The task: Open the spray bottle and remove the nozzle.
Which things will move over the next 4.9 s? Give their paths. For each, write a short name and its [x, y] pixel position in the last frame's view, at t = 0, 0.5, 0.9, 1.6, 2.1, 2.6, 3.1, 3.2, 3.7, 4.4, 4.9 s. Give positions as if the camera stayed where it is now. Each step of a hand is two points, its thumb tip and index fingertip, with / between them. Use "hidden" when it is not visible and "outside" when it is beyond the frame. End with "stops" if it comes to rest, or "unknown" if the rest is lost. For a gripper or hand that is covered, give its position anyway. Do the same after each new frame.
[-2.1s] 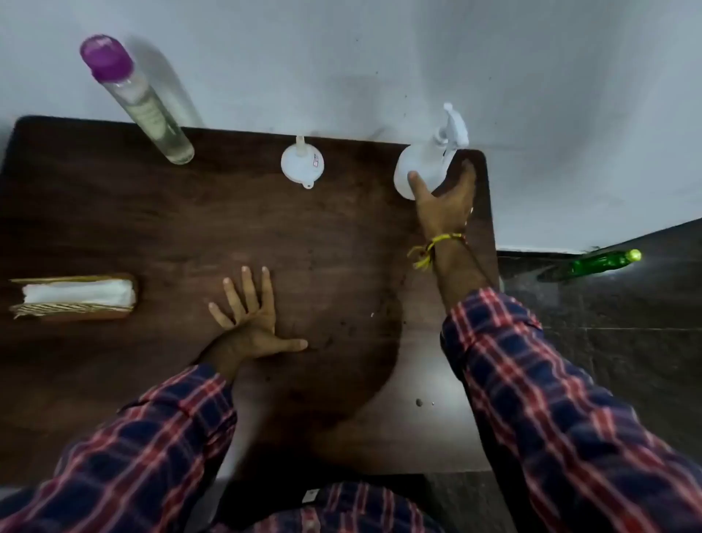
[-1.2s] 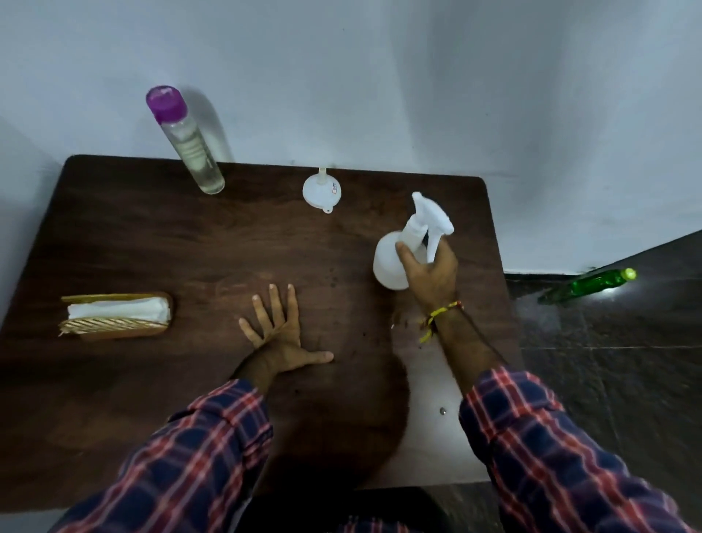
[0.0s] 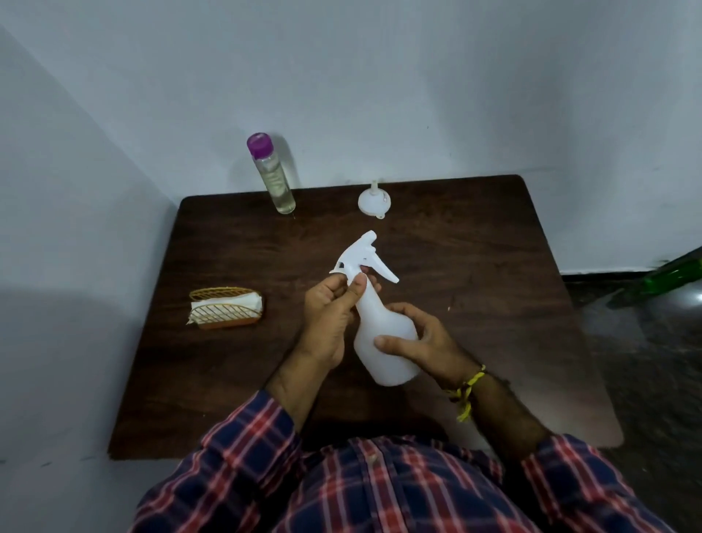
white spray bottle body: [384, 341] [393, 321] [386, 318] [388, 335] [385, 333] [391, 330] [425, 330] [429, 334] [424, 321] [407, 326] [406, 329]
white trigger spray nozzle with tube: [360, 255] [336, 253] [320, 252] [327, 261] [332, 256] [313, 237] [250, 177] [225, 168] [290, 223] [313, 308] [303, 305]
left hand: [363, 279]/[368, 280] [350, 274]/[351, 269] [338, 273]/[341, 269] [343, 283]/[344, 280] [346, 278]/[345, 276] [330, 256]/[328, 259] [268, 190]/[277, 203] [250, 181]/[256, 194] [298, 239]/[295, 246] [313, 312]/[305, 325] [346, 311]/[331, 296]
right hand: [376, 341]/[376, 313] [395, 326]/[404, 302] [402, 327]/[400, 306] [397, 341]/[396, 315] [377, 372]/[398, 310] [382, 365]/[398, 301] [412, 362]/[437, 303] [417, 368]/[440, 308] [410, 349]/[437, 299] [391, 351]/[425, 310] [417, 360]/[437, 310]

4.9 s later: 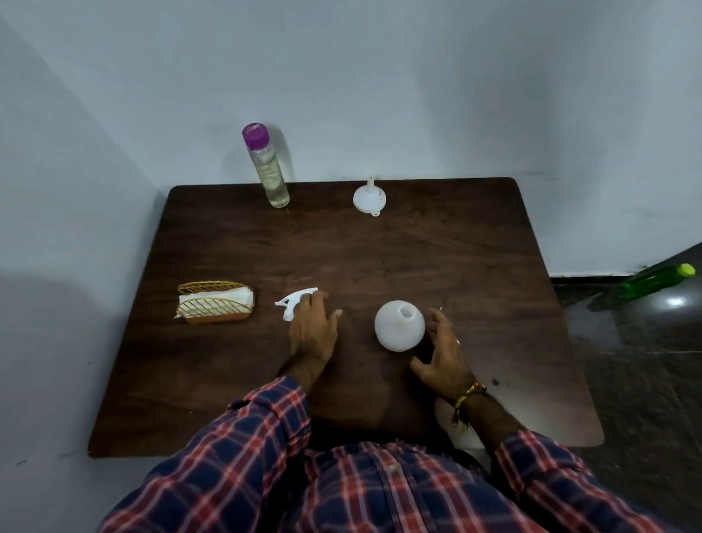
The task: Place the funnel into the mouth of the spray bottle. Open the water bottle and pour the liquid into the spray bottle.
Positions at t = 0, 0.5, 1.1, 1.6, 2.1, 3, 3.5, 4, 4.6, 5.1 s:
white spray bottle body: [399, 325] [399, 325] [399, 325] [399, 325] [399, 325] [396, 333] [396, 336] stops
small white funnel: [370, 198] [370, 198] [368, 192] [375, 196] [447, 250] [440, 301] [408, 302] [406, 307] [410, 312] [414, 316]
left hand: [339, 309]/[324, 293] [373, 295]/[353, 248] [378, 301]/[355, 248] [379, 299]/[354, 246] [345, 292]/[347, 268] [401, 351]/[385, 307] [400, 347]/[380, 308] [401, 345]/[381, 308] [295, 321]/[282, 312] [260, 357]/[165, 357]
right hand: [409, 359]/[429, 309] [440, 279]/[440, 263] [365, 204]/[378, 186] [379, 186]/[377, 183] [464, 217]/[436, 239] [433, 303]/[436, 305] [414, 302]/[420, 292] [411, 304]/[414, 279] [336, 258]/[351, 233] [230, 209]/[264, 187]

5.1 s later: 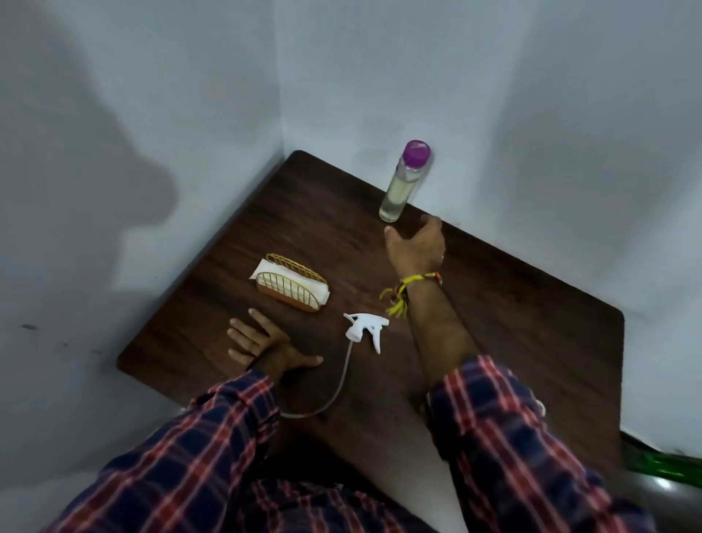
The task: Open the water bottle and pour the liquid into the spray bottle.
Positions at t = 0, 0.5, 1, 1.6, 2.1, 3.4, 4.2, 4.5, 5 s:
clear water bottle: [399, 191] [402, 190] [397, 241] [467, 313] [606, 408] [692, 429] outside outside outside
purple bottle cap: [416, 154] [418, 156] [415, 208] [562, 242] outside outside outside outside hidden
left hand: [327, 360]/[246, 313] [327, 355]/[247, 311] [327, 358]/[243, 311] [529, 224]/[556, 201] outside unknown
right hand: [385, 226]/[419, 220] [385, 175]/[409, 173] [382, 225]/[409, 223] [469, 308]/[498, 271] [676, 412]/outside outside outside outside outside

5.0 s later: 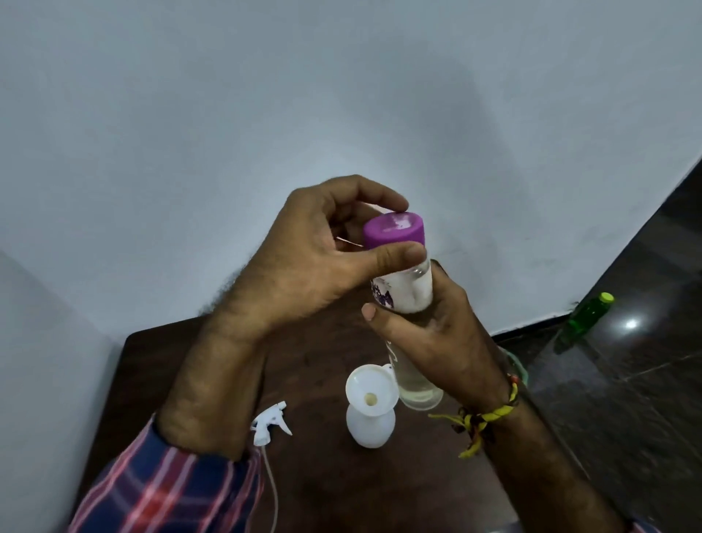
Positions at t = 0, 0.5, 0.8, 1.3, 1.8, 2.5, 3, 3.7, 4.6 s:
clear water bottle: [408, 324] [411, 342] [407, 330] [439, 357] [435, 383] [433, 396] [434, 395] [448, 392] [451, 391]
purple bottle cap: [394, 231] [399, 248] [382, 213] [289, 342] [326, 451] [312, 443] stops
left hand: [424, 254]/[409, 209] [396, 269]/[419, 192] [409, 232]/[391, 173] [290, 334]/[294, 331] [329, 425]/[321, 445] [404, 429]/[352, 352] [403, 410]/[364, 359] [402, 417]/[364, 361] [398, 418]/[364, 362]
right hand: [362, 305]/[373, 266] [374, 329]/[369, 305] [370, 333]/[377, 300] [412, 364]/[433, 326] [409, 393]/[431, 358] [415, 416]/[421, 376] [417, 414]/[420, 373] [424, 410]/[422, 367] [430, 410]/[423, 366]

